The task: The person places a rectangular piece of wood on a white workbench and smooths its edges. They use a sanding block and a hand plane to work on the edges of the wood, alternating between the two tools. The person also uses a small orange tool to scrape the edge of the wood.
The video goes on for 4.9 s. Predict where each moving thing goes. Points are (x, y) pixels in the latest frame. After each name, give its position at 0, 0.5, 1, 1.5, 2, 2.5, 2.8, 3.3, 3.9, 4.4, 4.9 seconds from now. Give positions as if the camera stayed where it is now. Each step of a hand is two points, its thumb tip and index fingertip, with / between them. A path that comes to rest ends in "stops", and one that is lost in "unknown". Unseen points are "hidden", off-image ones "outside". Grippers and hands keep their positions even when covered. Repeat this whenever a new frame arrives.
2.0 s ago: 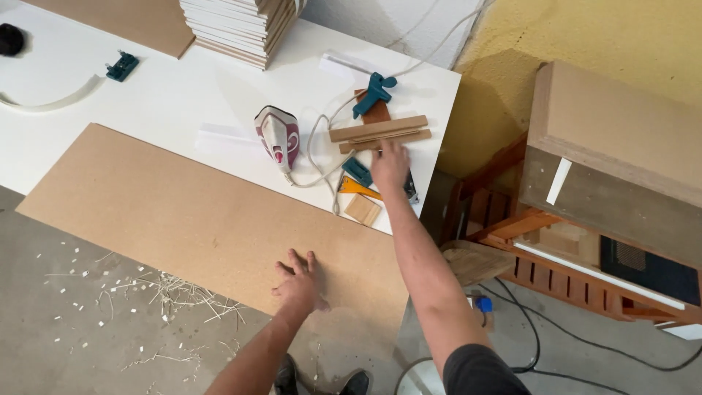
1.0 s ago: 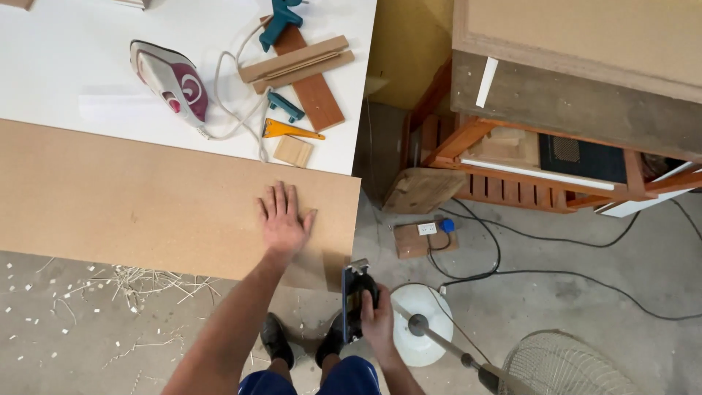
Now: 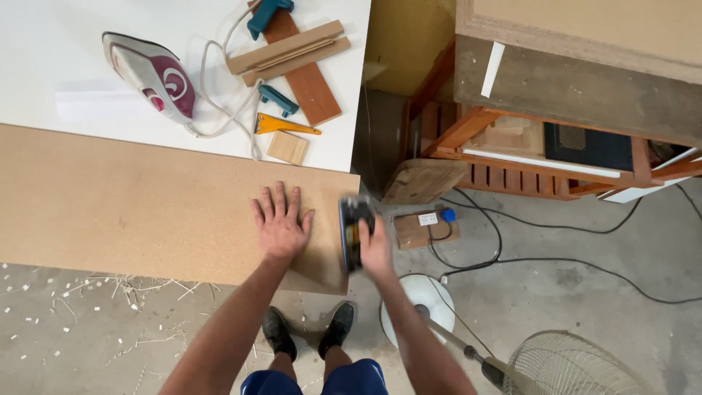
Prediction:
black sanding block: (355, 233) (349, 272) (347, 288) (353, 292) (344, 272) (344, 234) (358, 176) (350, 180) (228, 213) stops
orange scraper: (283, 126) (283, 126) (283, 126) (283, 126) (283, 126) (283, 126) (283, 126) (283, 126) (279, 121) (337, 217) (332, 323)
left hand: (314, 211)/(298, 187) (313, 211)/(298, 187) (314, 210)/(298, 187) (314, 210)/(299, 187) (308, 208)/(297, 186) (304, 207)/(298, 187) (303, 208)/(297, 189) (303, 208)/(297, 190) (314, 214)/(293, 187) (313, 213)/(299, 192) (310, 215)/(307, 198)
right hand: (364, 223)/(365, 223) (353, 255)/(356, 255) (348, 268)/(353, 271) (362, 271)/(360, 269) (343, 261)/(350, 256) (339, 231)/(348, 229) (353, 145)/(349, 149) (336, 161)/(336, 160) (290, 129)/(287, 119) (337, 226)/(337, 226) (333, 319)/(324, 320)

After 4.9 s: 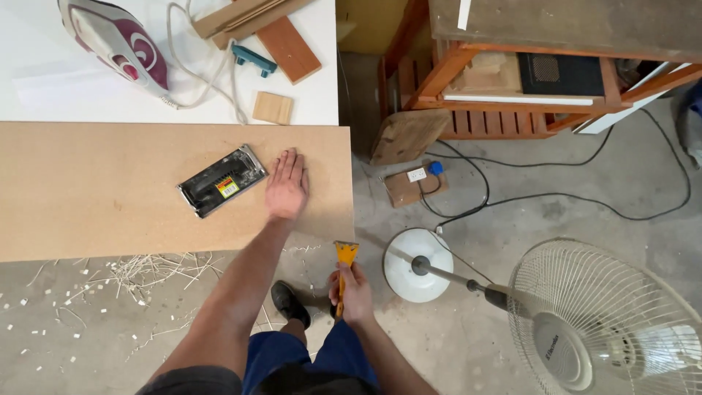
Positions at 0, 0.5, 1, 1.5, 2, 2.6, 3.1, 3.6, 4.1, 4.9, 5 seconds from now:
black sanding block: (223, 181) (223, 181) (223, 181) (223, 181) (223, 181) (223, 181) (223, 181) (260, 180) (357, 239) (348, 147) (349, 191)
orange scraper: (344, 267) (345, 261) (347, 226) (351, 178) (354, 143) (322, 226) (269, 96) (262, 75) stops
left hand: (305, 170)/(299, 155) (305, 171)/(299, 154) (307, 170)/(302, 155) (307, 169)/(303, 155) (307, 169)/(303, 154) (318, 208)/(318, 207) unknown
right hand: (344, 264)/(336, 267) (344, 257)/(337, 262) (347, 221)/(341, 228) (347, 171)/(343, 178) (350, 137)/(347, 144) (322, 233)/(325, 241) (272, 102)/(279, 95) (258, 182)/(268, 164) (360, 231)/(366, 231) (349, 130)/(359, 135) (346, 181)/(357, 187)

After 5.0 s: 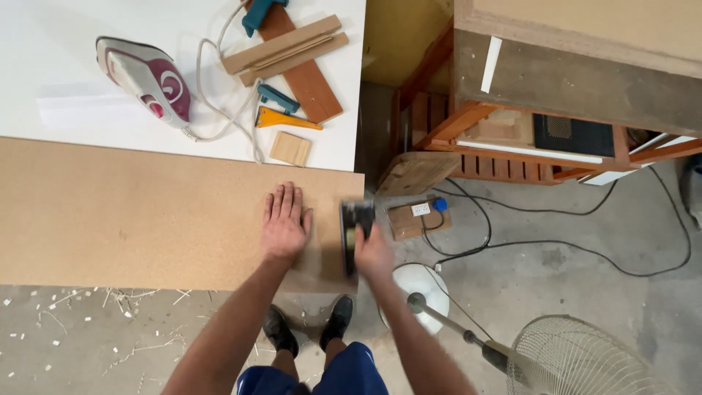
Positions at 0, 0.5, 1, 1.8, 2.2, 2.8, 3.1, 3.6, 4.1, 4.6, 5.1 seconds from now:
black sanding block: (356, 236) (356, 281) (354, 251) (371, 191) (368, 190) (358, 210) (358, 203) (356, 188) (354, 232) (355, 301) (327, 98)
right hand: (356, 229)/(365, 235) (353, 280)/(365, 275) (348, 247)/(358, 253) (376, 181)/(374, 189) (375, 178)/(375, 189) (360, 198)/(368, 206) (351, 194)/(367, 194) (354, 175)/(370, 176) (351, 226)/(358, 234) (355, 300)/(364, 303) (324, 93)/(331, 80)

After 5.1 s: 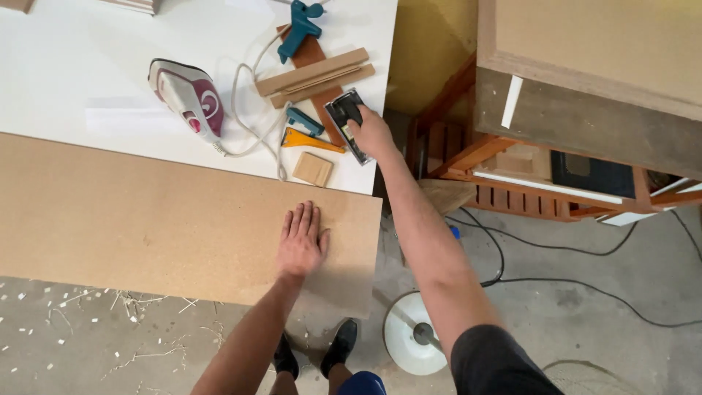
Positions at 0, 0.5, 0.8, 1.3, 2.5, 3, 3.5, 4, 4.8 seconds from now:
long rectangular MDF board: (181, 228) (181, 228) (181, 228) (181, 228) (181, 228) (181, 228) (147, 239) (130, 237) (59, 230)
left hand: (330, 231)/(318, 208) (326, 231)/(317, 209) (328, 232)/(319, 208) (327, 230)/(319, 209) (312, 227)/(308, 209) (314, 229)/(311, 212) (170, 300)/(154, 262) (101, 282)/(113, 256) (57, 176)/(45, 162)
right hand: (350, 119)/(357, 108) (340, 242)/(342, 204) (353, 392)/(345, 378) (363, 307)/(366, 300) (367, 208)/(396, 188) (393, 274)/(394, 265) (358, 291)/(358, 287) (369, 318)/(370, 306) (375, 258)/(393, 253)

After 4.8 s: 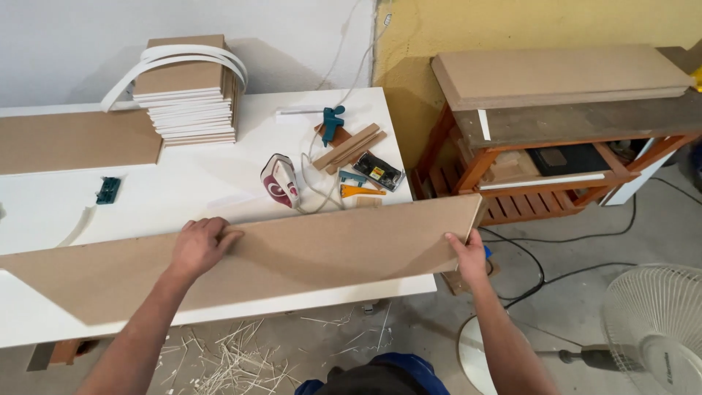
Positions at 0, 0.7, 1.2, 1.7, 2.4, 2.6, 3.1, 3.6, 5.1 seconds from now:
long rectangular MDF board: (252, 261) (258, 293) (260, 290) (263, 283) (284, 278) stops
small teal edge trimmer plane: (352, 178) (352, 178) (352, 178) (352, 178) (346, 177) (360, 179) (393, 209) (392, 259) (456, 299)
left hand: (237, 234)/(225, 231) (268, 241)/(250, 247) (319, 283)/(291, 252) (342, 263)/(310, 244) (366, 248)/(335, 239) (366, 248)/(335, 238) (368, 248)/(338, 238) (366, 248)/(337, 238) (376, 246)/(350, 235)
right hand: (446, 236)/(456, 232) (422, 256)/(438, 257) (424, 261)/(440, 259) (418, 255)/(439, 252) (354, 182)/(355, 179) (373, 184)/(371, 174) (398, 212)/(404, 207) (402, 284)/(401, 285) (456, 290)/(449, 289)

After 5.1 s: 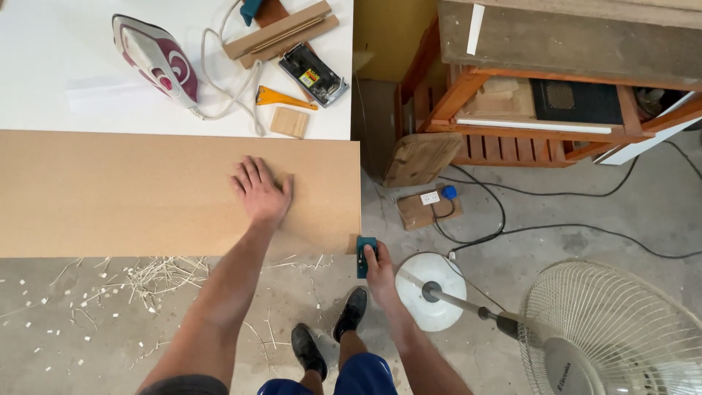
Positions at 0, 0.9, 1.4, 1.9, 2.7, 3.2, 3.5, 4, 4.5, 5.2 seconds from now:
small teal edge trimmer plane: (366, 257) (367, 175) (397, 125) (382, 271) (367, 249) (366, 165) (382, 125) (389, 234) (384, 280) (367, 257)
left hand: (289, 179)/(258, 160) (298, 187)/(267, 163) (299, 185)/(267, 164) (296, 184)/(264, 162) (299, 187)/(272, 165) stops
right hand: (370, 246)/(365, 243) (367, 164)/(367, 165) (399, 114)/(405, 115) (384, 260)/(383, 258) (369, 239)/(369, 233) (364, 154)/(366, 155) (383, 114)/(386, 115) (412, 209)/(386, 224) (390, 266)/(384, 271) (369, 248)/(368, 242)

